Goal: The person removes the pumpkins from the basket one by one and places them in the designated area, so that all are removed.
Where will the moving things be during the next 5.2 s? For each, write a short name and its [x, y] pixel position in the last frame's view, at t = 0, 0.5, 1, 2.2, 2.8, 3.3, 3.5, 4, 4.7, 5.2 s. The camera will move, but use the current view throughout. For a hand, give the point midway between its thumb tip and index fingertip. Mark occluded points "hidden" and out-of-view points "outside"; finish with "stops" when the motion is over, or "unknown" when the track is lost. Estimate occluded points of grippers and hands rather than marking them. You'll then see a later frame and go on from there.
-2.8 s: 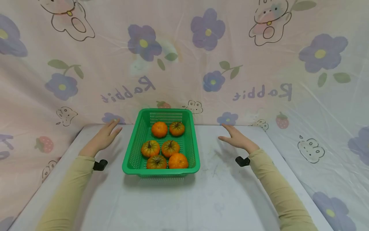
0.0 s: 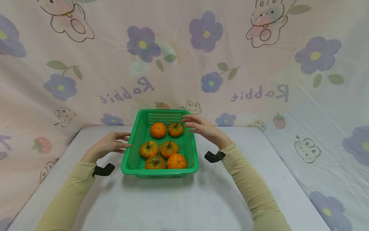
small orange pumpkin: [170, 150] [170, 150] [170, 150] [170, 150] [170, 150] [168, 149] [168, 150] [168, 149] [173, 138] [184, 131]
right hand: [186, 121] [176, 125] [171, 127] [163, 139] [165, 147] [166, 150] [166, 150] [166, 150] [172, 137] [183, 131]

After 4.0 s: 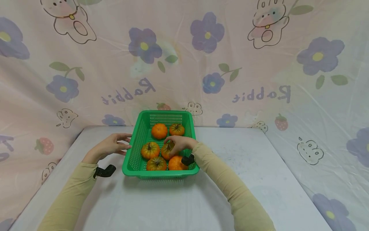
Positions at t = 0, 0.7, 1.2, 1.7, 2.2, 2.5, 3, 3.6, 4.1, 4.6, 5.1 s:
small orange pumpkin: [170, 150] [174, 138] [185, 132] [196, 133] [207, 133] [212, 135] [212, 137] [211, 141] [209, 138] stops
right hand: [167, 151] [173, 138] [184, 132] [197, 132] [208, 132] [213, 134] [214, 137] [213, 139] [211, 136] stops

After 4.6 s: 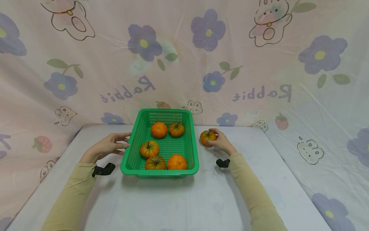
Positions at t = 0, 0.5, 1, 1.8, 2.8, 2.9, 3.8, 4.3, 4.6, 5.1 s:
right hand: [210, 136] [210, 136] [213, 133] [212, 120] [176, 131] [174, 133] [156, 154] [153, 160] stops

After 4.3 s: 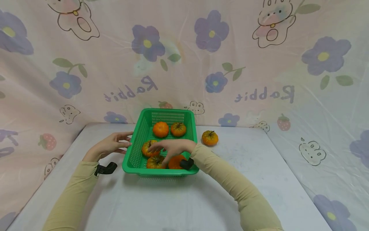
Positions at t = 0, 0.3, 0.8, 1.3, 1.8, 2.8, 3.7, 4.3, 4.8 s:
small orange pumpkin: [157, 163] [157, 163] [157, 163] [157, 164] [157, 163] [158, 163] [164, 148] [191, 134] [216, 133]
right hand: [155, 159] [155, 161] [155, 162] [156, 162] [155, 158] [156, 158] [165, 142] [195, 129] [221, 128]

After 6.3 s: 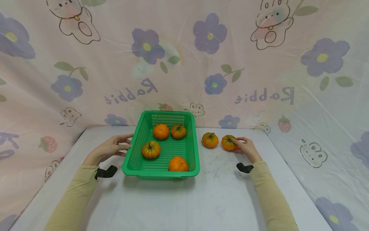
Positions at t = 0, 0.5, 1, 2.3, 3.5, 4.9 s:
right hand: [237, 140] [235, 138] [236, 138] [217, 119] [180, 139] [171, 154]

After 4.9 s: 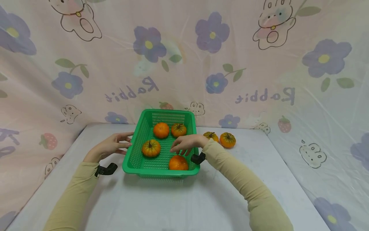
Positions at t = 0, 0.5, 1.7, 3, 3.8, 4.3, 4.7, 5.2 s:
small orange pumpkin: [179, 164] [179, 164] [179, 164] [182, 149] [198, 139] [209, 138] [221, 137] [240, 136]
right hand: [171, 153] [172, 157] [177, 162] [183, 147] [200, 138] [211, 138] [224, 137] [243, 136]

